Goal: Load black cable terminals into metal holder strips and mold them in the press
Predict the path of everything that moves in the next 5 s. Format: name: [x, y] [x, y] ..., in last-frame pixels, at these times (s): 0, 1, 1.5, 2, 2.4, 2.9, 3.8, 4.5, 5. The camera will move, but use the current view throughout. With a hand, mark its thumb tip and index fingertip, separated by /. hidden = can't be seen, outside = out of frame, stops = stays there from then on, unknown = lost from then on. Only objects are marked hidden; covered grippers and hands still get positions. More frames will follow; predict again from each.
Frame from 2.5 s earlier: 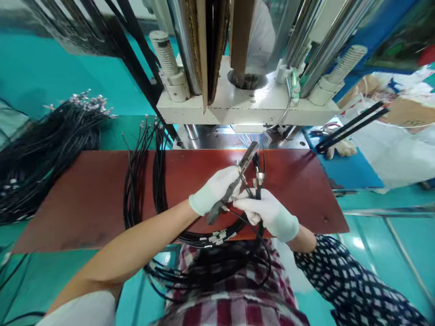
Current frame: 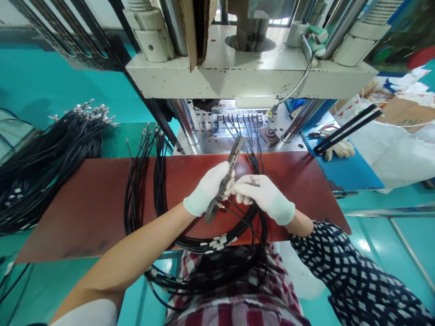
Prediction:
dark metal holder strip: [225, 179] [228, 182] [232, 186] [235, 180] [231, 185] [230, 185] [230, 186] [230, 187] [235, 195]
left hand: [229, 160]/[232, 181] [235, 170]/[234, 186] [239, 173]/[236, 191] [243, 177]/[233, 187] [239, 173]/[236, 188] [239, 173]/[236, 188] [239, 174]/[235, 190] [239, 173]/[236, 189] [248, 185]/[241, 199]
right hand: [233, 187]/[234, 196] [247, 199]/[250, 196] [242, 197]/[242, 200] [237, 195]/[242, 199] [248, 187]/[245, 200] [248, 195]/[238, 198] [253, 207]/[250, 197] [266, 200]/[256, 204] [241, 199]/[255, 213]

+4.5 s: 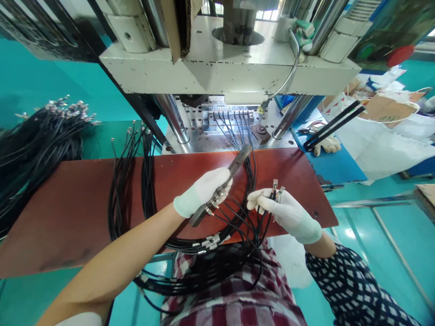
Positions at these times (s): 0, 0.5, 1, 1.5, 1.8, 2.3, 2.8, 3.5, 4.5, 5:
dark metal holder strip: [222, 185] [227, 193] [230, 198] [235, 189] [223, 187] [222, 189] [229, 184] [224, 190] [229, 189] [223, 191]
left hand: [230, 171]/[227, 187] [239, 183]/[233, 197] [242, 188]/[240, 205] [243, 189]/[231, 199] [234, 175]/[227, 190] [233, 175]/[229, 192] [237, 183]/[225, 191] [235, 180]/[228, 193] [239, 185]/[227, 195] [235, 181]/[229, 195]
right hand: [258, 197]/[248, 201] [233, 197]/[247, 210] [236, 202]/[247, 216] [234, 197]/[242, 210] [260, 182]/[253, 185] [249, 184]/[244, 192] [241, 183]/[248, 193] [255, 188]/[249, 191] [244, 185]/[246, 191] [253, 183]/[254, 196]

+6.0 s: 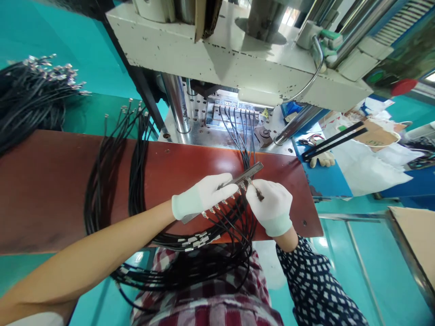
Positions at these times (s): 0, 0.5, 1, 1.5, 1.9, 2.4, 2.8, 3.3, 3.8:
bunch of black cables with terminals: [190, 274] [185, 261] [183, 256] [181, 257] [176, 257] [170, 259] [168, 259] stops
left hand: [239, 188]/[224, 195] [238, 184]/[225, 193] [237, 182]/[222, 192] [237, 179]/[224, 191] [235, 179]/[222, 190] [234, 177]/[221, 190] stops
right hand: [254, 184]/[253, 192] [248, 187]/[248, 191] [242, 191]/[243, 192] [235, 194]/[238, 196] [233, 197]/[236, 198] [230, 198]/[231, 204] [224, 204]/[225, 200] [219, 210]/[221, 210] [213, 215]/[213, 222]

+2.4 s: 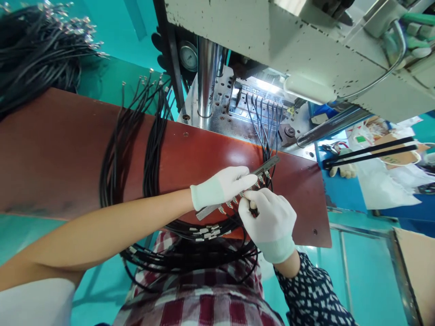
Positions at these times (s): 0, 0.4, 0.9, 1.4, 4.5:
dark metal holder strip: [238, 187] [238, 187] [239, 186] [239, 187] [265, 175]
bunch of black cables with terminals: [198, 259] [197, 259] [195, 260] [196, 262] [304, 254]
dark metal holder strip: [264, 102] [264, 102] [264, 102] [264, 102] [262, 123]
bunch of black cables with terminals: [196, 231] [196, 231] [196, 231] [196, 231] [248, 245]
left hand: [258, 176]/[242, 187] [259, 176]/[246, 188] [259, 176]/[241, 187] [256, 175]/[244, 188] [294, 260]/[263, 274]
right hand: [249, 196]/[248, 202] [243, 201]/[244, 198] [237, 207]/[239, 207] [230, 210]/[228, 217] [250, 129]/[257, 135]

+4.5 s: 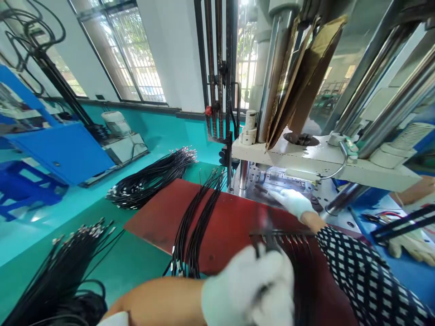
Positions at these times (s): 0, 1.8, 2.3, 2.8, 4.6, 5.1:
dark metal holder strip: [285, 193] [280, 209] [260, 204] [276, 213] [269, 215] [267, 215]
bunch of black cables with terminals: [268, 272] [125, 190] hidden hidden hidden hidden
left hand: [280, 253]/[276, 285] [166, 148]/[160, 145] [239, 200]/[242, 189] [258, 209]/[260, 208] [255, 213]/[253, 207] [252, 212]/[252, 206]
right hand: [273, 197]/[280, 202] [271, 213]/[281, 215] [273, 213]/[274, 210] [291, 198]/[284, 205] outside unknown

